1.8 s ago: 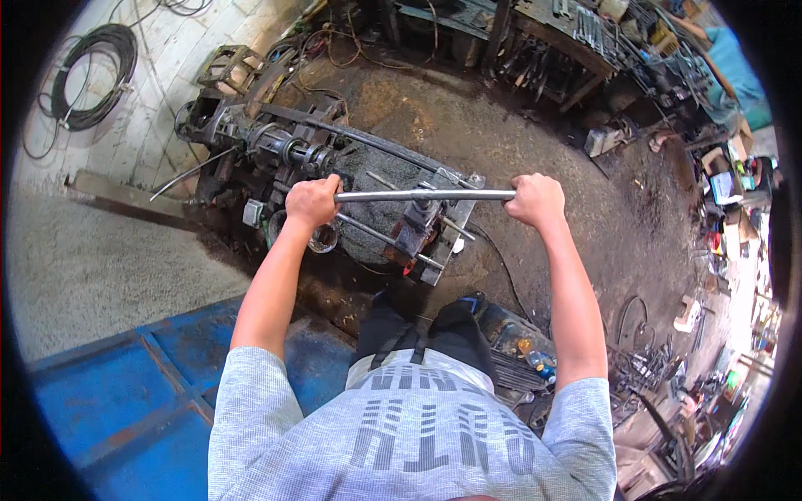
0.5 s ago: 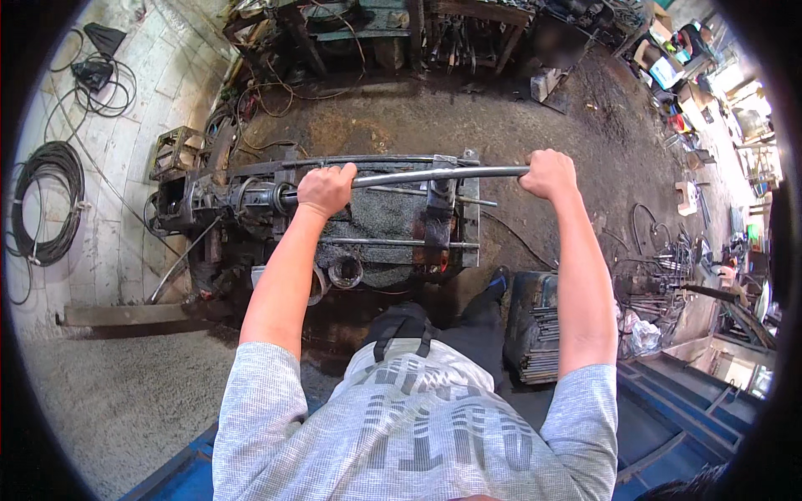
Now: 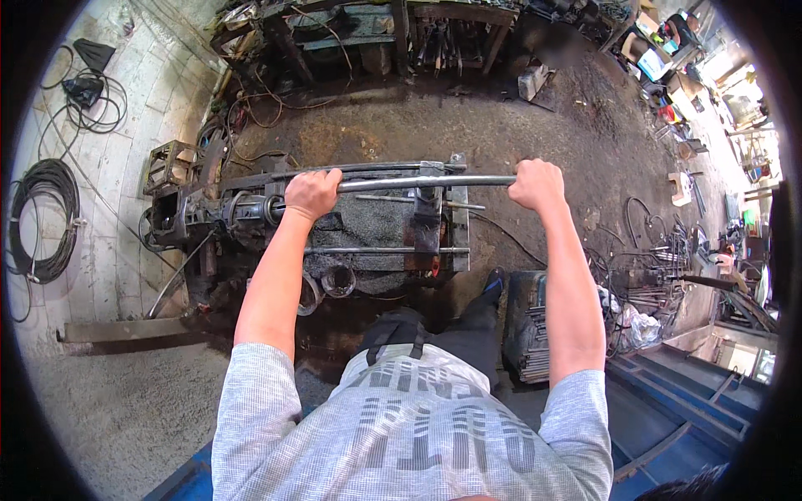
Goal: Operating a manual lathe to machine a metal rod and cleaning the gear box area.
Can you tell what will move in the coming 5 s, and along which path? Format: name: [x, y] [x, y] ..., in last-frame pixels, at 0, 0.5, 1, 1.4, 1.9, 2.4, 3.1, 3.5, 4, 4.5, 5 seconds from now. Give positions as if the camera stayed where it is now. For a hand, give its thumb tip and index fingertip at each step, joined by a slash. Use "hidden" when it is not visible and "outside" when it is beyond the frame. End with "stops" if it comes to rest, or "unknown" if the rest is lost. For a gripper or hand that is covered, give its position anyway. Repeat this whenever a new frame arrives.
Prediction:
long steel T-handle bar: [426, 182] [434, 182] [452, 179] [436, 183] [427, 182] [426, 191] [388, 192] stops
thin metal pry rod: [178, 269] [178, 269] [178, 269] [178, 269] [178, 269] [178, 269] [178, 269] [182, 274] [193, 253] [193, 244] [167, 262]
left hand: [330, 183]/[331, 180] [338, 196]/[332, 194] [334, 194]/[332, 188] [328, 189]/[326, 181] [340, 188]/[335, 183] [349, 202]/[345, 194] [207, 289]/[192, 292] [178, 285]/[169, 272] [166, 290]/[160, 275] [148, 222]/[144, 212] [161, 209]/[158, 199]
right hand: [523, 186]/[526, 182] [520, 175]/[519, 171] [524, 191]/[523, 185] [526, 188]/[525, 184] [527, 178]/[527, 172] [516, 185]/[521, 174] [307, 223]/[302, 208] [185, 260]/[193, 267] [181, 249]/[182, 242] [185, 241]/[195, 225] [162, 260]/[172, 246]

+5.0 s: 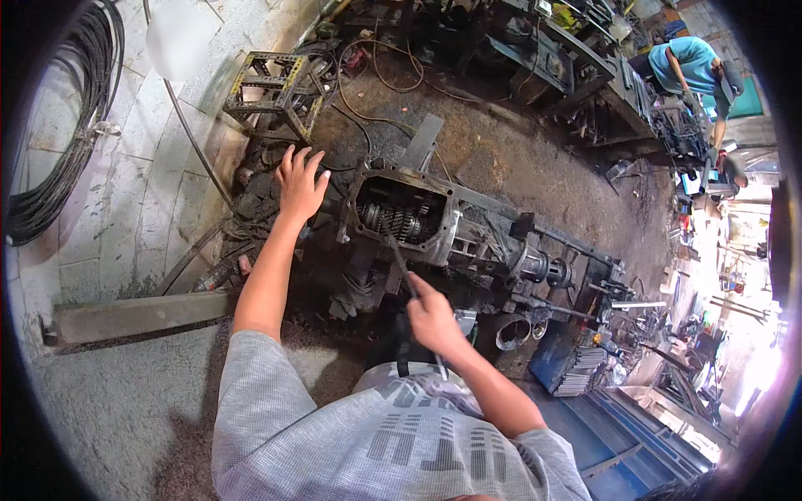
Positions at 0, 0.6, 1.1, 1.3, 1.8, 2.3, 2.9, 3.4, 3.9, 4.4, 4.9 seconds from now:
thin metal pry rod: [417, 301] [431, 278] [430, 278] [426, 276] [470, 273] [435, 231] [444, 199] [468, 263] [467, 251] [469, 260] [454, 255]
left hand: [325, 173]/[320, 154] [329, 178]/[322, 157] [323, 188]/[321, 172] [322, 192]/[320, 174] [321, 191]/[317, 172] [322, 191]/[317, 173] [327, 190]/[322, 158] [329, 189]/[321, 158] [326, 185]/[317, 161] [317, 205]/[304, 184] [322, 193]/[309, 166]
right hand: [416, 300]/[414, 272] [431, 284]/[437, 255] [429, 281]/[438, 254] [426, 274]/[434, 247] [481, 288]/[478, 270] [458, 248]/[454, 244] [404, 228]/[404, 227] [477, 276]/[466, 262] [482, 255]/[477, 251] [476, 282]/[470, 261] [458, 270]/[456, 253]

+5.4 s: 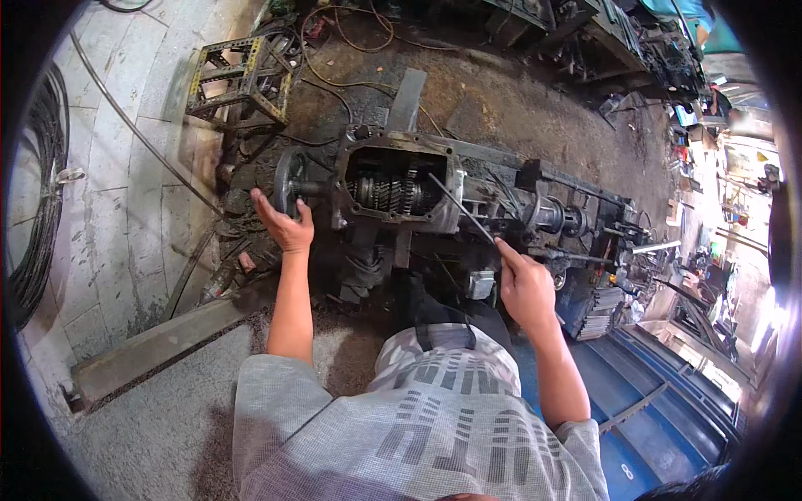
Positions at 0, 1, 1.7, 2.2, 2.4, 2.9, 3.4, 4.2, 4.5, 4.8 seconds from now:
long steel T-handle bar: [655, 247] [655, 247] [655, 247] [655, 247] [655, 247] [655, 247] [655, 247] [640, 250] stops
thin metal pry rod: [494, 243] [537, 299] [510, 299] [492, 301] stops
dark metal handwheel: [289, 185] [303, 192] stops
green switch lever: hidden hidden hidden [453, 287] [458, 290] [484, 292] [500, 298] stops
sliding steel vise carriage: [624, 245] [624, 245] [624, 245] [624, 245] [624, 245] [624, 245] [621, 237] [615, 236] stops
short steel workpiece rod: hidden hidden hidden hidden hidden [604, 229] [604, 229] [588, 233] stops
left hand: [297, 199]/[260, 192] [314, 220]/[270, 212] [434, 302]/[417, 278] [458, 292]/[448, 287] [471, 298]/[470, 295] [490, 300]/[480, 298] [552, 221]/[543, 213] [567, 194]/[551, 189] [574, 204]/[550, 191] [578, 205]/[552, 192]
right hand: [509, 267]/[502, 241] [524, 292]/[515, 288] [513, 286]/[495, 269] [609, 280]/[603, 274] [636, 254]/[632, 247] [640, 228]/[630, 220] [640, 231]/[631, 226] [634, 237]/[624, 230] stops

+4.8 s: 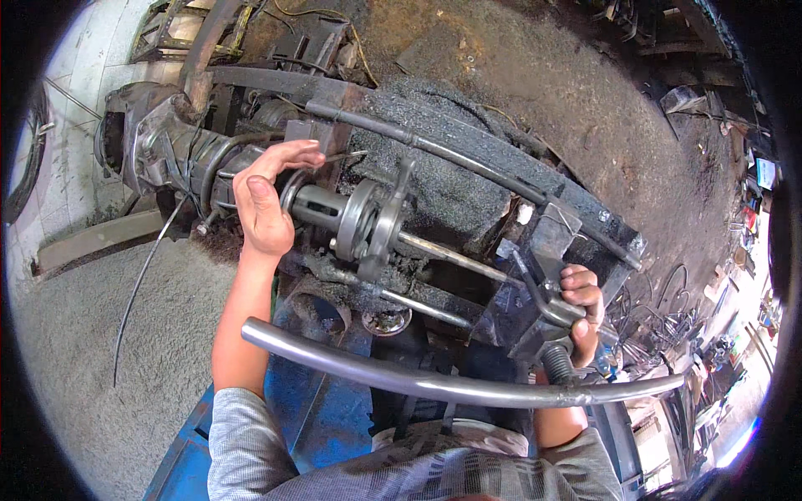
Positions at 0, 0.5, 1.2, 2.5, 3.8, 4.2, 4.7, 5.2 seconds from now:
small yellow-handled brush: [517, 367] [517, 367] [517, 367] [517, 367] [430, 290] [430, 286] [421, 293] [434, 290]
sliding steel vise carriage: [531, 294] [533, 295] [535, 291] [501, 410] stops
short steel workpiece rod: [466, 262] [466, 264] [462, 264] hidden [563, 344] stops
left hand: [249, 181]/[309, 143] [250, 169]/[309, 142] [256, 172]/[308, 143] [268, 187]/[280, 176] [270, 295]/[272, 288] [276, 298]/[278, 288] [284, 299]/[278, 284] [287, 302]/[275, 285]
right hand: [580, 330]/[562, 297] [576, 332]/[560, 300] [574, 342]/[562, 309] [514, 339]/[520, 340] [434, 315]/[442, 301] stops

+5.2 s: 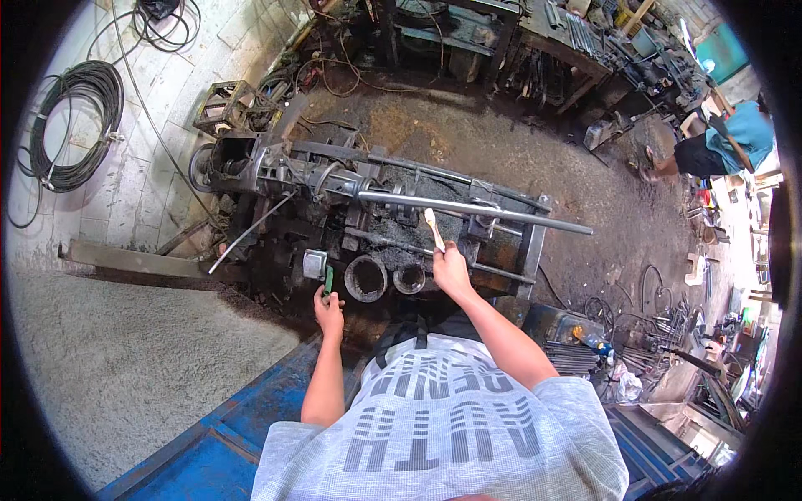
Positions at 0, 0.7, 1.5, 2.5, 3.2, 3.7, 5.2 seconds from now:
small yellow-handled brush: [435, 230] [467, 285] [434, 229] [498, 262] [505, 270] stops
right hand: [438, 249]/[441, 250] [479, 302]/[483, 296] [441, 246]/[445, 237] [497, 286]/[504, 287] [470, 204]/[459, 188] [462, 203]/[464, 199] [452, 202]/[467, 200]

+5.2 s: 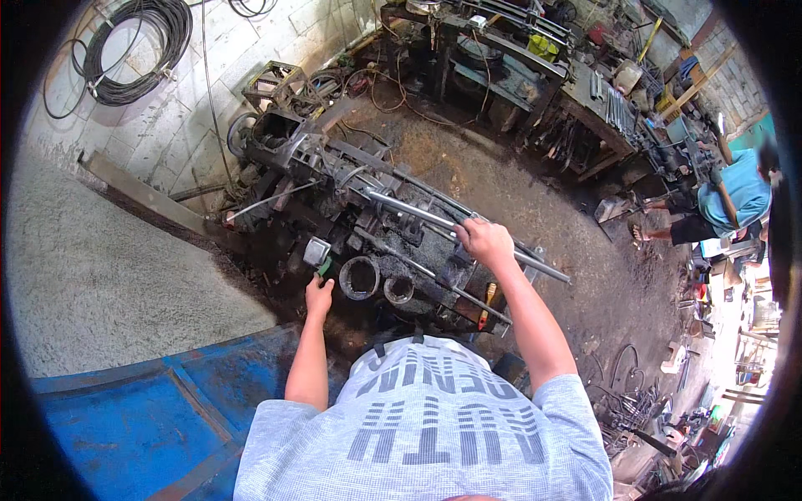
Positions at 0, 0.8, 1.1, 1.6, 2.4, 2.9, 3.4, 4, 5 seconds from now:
left hand: [331, 281]/[314, 272] [331, 280]/[315, 271] [330, 281]/[314, 272] [328, 280]/[316, 273] [327, 280]/[315, 274] [328, 280]/[315, 273] [327, 280]/[314, 272] [321, 275]/[311, 271] [328, 296]/[325, 294]

